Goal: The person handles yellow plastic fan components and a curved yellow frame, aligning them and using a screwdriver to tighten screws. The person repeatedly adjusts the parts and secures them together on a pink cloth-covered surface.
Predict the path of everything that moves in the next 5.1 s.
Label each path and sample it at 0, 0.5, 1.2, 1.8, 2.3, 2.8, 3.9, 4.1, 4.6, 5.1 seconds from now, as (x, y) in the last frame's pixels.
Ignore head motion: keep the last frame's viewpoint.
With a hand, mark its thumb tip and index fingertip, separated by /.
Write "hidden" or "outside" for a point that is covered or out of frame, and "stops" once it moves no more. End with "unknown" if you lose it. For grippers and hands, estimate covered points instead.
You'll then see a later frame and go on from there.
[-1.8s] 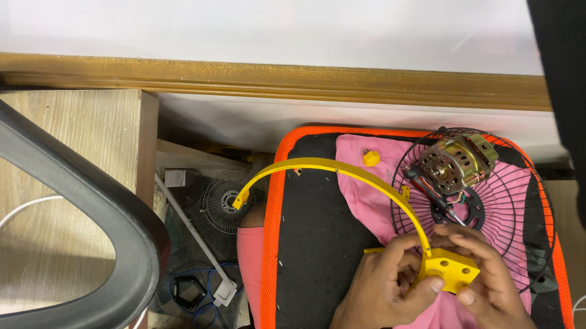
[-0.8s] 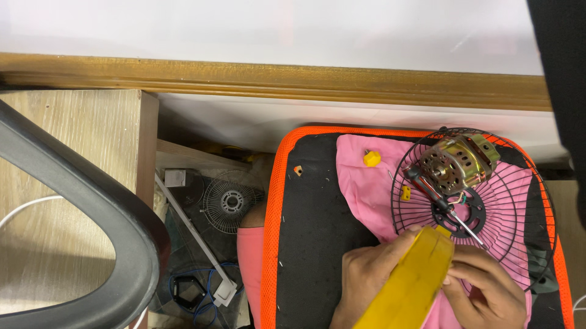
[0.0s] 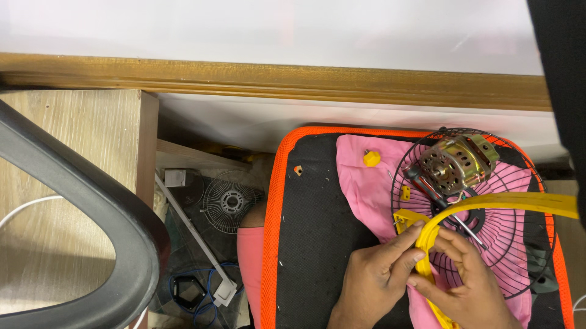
curved yellow plastic frame: (451, 211) (453, 212) (452, 188) (455, 187) (462, 189) (466, 200) (466, 196) (464, 195) stops
yellow bracket half with screws: (407, 220) (412, 219) (419, 217) (421, 219) (426, 220) (433, 221) (428, 217) (426, 217) stops
yellow bracket cover half: hidden (393, 266) (387, 267) (369, 257) (410, 243) (403, 234) (427, 242) stops
left hand: (421, 254)/(417, 224) (417, 256)/(411, 232) (394, 296)/(386, 230) (383, 273)/(370, 236) (407, 255)/(405, 222) (399, 250)/(398, 216) (421, 258)/(423, 225) (416, 253)/(414, 221) (416, 252)/(417, 221) (426, 262)/(414, 219)
right hand: (413, 282)/(435, 231) (428, 274)/(442, 230) (431, 264)/(444, 220) (433, 265)/(446, 221) (436, 266)/(447, 218) (438, 267)/(455, 219) (437, 270)/(452, 223) (438, 270)/(451, 223) (439, 270)/(448, 224) (438, 268)/(448, 227)

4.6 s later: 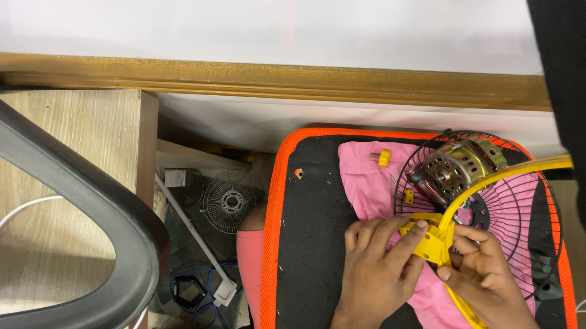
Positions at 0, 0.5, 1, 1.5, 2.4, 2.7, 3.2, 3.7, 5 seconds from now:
curved yellow plastic frame: (464, 196) (463, 196) (468, 205) (476, 229) (471, 219) (473, 220) (473, 213) (474, 218) (479, 224)
yellow bracket half with screws: (427, 220) (425, 221) (433, 225) (424, 244) (420, 253) (426, 253) (439, 250) (439, 252) (432, 253)
yellow bracket cover half: (427, 243) (428, 243) (425, 246) (430, 271) (442, 280) (448, 281) (451, 283) (451, 286) (444, 281)
left hand: (419, 255)/(421, 224) (430, 266)/(418, 223) (436, 269)/(419, 220) (449, 297)/(435, 245) (444, 303)/(439, 260) (451, 307)/(445, 262) (456, 304)/(437, 257) (454, 308)/(434, 261) (444, 307)/(438, 264)
right hand: (443, 273)/(452, 227) (442, 271)/(451, 230) (441, 277)/(454, 234) (447, 297)/(452, 253) (464, 292)/(442, 251) (472, 286)/(443, 244) (479, 282)/(446, 242) (485, 282)/(451, 241) (466, 274)/(453, 240)

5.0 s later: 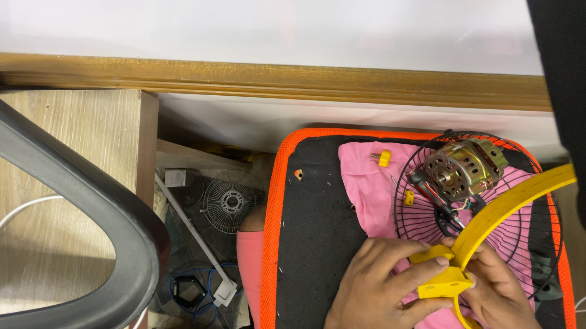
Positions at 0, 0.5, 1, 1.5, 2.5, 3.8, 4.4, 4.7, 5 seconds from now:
curved yellow plastic frame: (480, 226) (473, 218) (499, 237) (486, 218) (476, 250) (471, 244) (472, 244) (477, 249) (463, 240)
yellow bracket half with screws: (432, 255) (438, 251) (455, 261) (443, 246) (426, 259) (395, 293) stops
yellow bracket cover half: (444, 283) (427, 267) (385, 256) (399, 250) (399, 241) (381, 238) (418, 262) (418, 264) (412, 260)
red and black screwdriver: (442, 206) (442, 206) (442, 206) (442, 206) (442, 206) (440, 207) (477, 223) (488, 264) (515, 281)
left hand: (444, 310)/(438, 267) (429, 283)/(417, 247) (368, 253)/(382, 229) (387, 253)/(394, 229) (393, 253)/(396, 227) (388, 247)/(385, 220) (404, 271)/(415, 232) (409, 268)/(416, 234) (409, 264)/(414, 235)
right hand: (467, 277)/(453, 242) (457, 271)/(442, 242) (488, 270)/(477, 235) (470, 255)/(464, 229) (456, 265)/(438, 237) (442, 233)/(453, 214) (490, 251)/(475, 237) (493, 272)/(496, 261) (489, 282)/(509, 272)

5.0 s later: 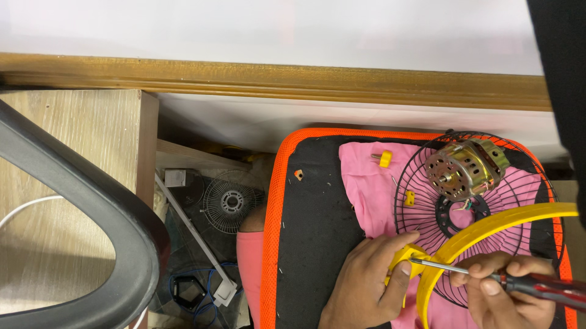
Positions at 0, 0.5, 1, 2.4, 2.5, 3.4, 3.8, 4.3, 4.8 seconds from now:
curved yellow plastic frame: (462, 240) (461, 244) (459, 243) (503, 287) (509, 291) (454, 242) (453, 245) (453, 241) (453, 236)
yellow bracket cover half: (410, 260) (410, 260) (408, 259) (438, 324) (438, 325) (402, 259) (399, 261) (394, 253) (400, 254)
red and black screwdriver: (513, 282) (506, 306) (483, 305) hidden hidden (496, 311) (471, 317) (451, 292) (492, 315)
left hand: (407, 265)/(413, 235) (400, 259)/(407, 236) (400, 260)/(406, 235) (437, 318)/(432, 309) (434, 321)/(431, 311) (391, 256)/(401, 238) (390, 254)/(399, 237) (386, 254)/(394, 232) (389, 247)/(396, 232)
right hand: (488, 282)/(509, 272) (486, 300)/(520, 289) (467, 305)/(484, 294) (457, 328)/(450, 320) (457, 328)/(449, 320) (477, 297)/(484, 281) (426, 284)/(450, 272) (418, 275)/(425, 255) (454, 290)/(473, 276)

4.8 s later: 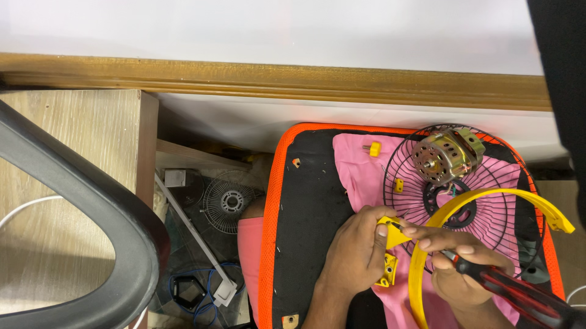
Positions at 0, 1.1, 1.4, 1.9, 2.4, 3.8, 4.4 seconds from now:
yellow bracket cover half: (394, 232) (392, 229) (393, 229) (384, 219) (382, 213) (379, 226) (377, 225)
red and black screwdriver: (478, 272) (500, 258) (500, 259) (508, 239) (508, 234) (495, 239) (465, 274)
left hand: (384, 226)/(390, 212) (392, 236)/(394, 214) (391, 237)/(395, 214) (386, 233)/(382, 204) (385, 232)/(383, 203) (383, 242)/(373, 205) (381, 241)/(371, 205)
right hand: (445, 265)/(463, 249) (459, 256)/(481, 239) (461, 257)/(484, 240) (480, 244)/(494, 228) (481, 240)/(494, 224) (461, 241)/(477, 223) (432, 266)/(445, 251)

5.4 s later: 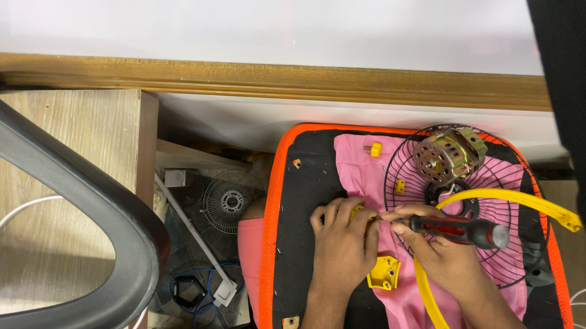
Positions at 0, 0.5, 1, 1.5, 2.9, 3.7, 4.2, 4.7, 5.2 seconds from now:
curved yellow plastic frame: (446, 203) (453, 197) (441, 198) (446, 191) (437, 204) (436, 204) (432, 201) (430, 205) (427, 207)
yellow bracket cover half: (359, 213) (357, 212) (359, 212) (357, 213) (361, 237) (361, 240) (371, 243) (361, 238) (347, 240)
red and black screwdriver: (438, 226) (422, 217) (396, 219) (409, 214) (483, 266) (464, 287) (440, 279) (430, 292) (416, 298)
left hand: (376, 227)/(372, 213) (377, 222)/(372, 217) (372, 223)/(366, 213) (376, 221)/(370, 214) (344, 211)/(369, 223) (343, 210)/(370, 226) (356, 210)/(379, 232) (340, 206)/(368, 223) (325, 207)/(355, 227)
right hand: (399, 229)/(395, 214) (404, 233)/(401, 196) (376, 228)/(381, 208) (394, 227)/(386, 209) (477, 279)/(460, 251) (447, 294)/(441, 267) (405, 270)/(409, 253) (396, 289)/(408, 267) (406, 291)/(387, 271)

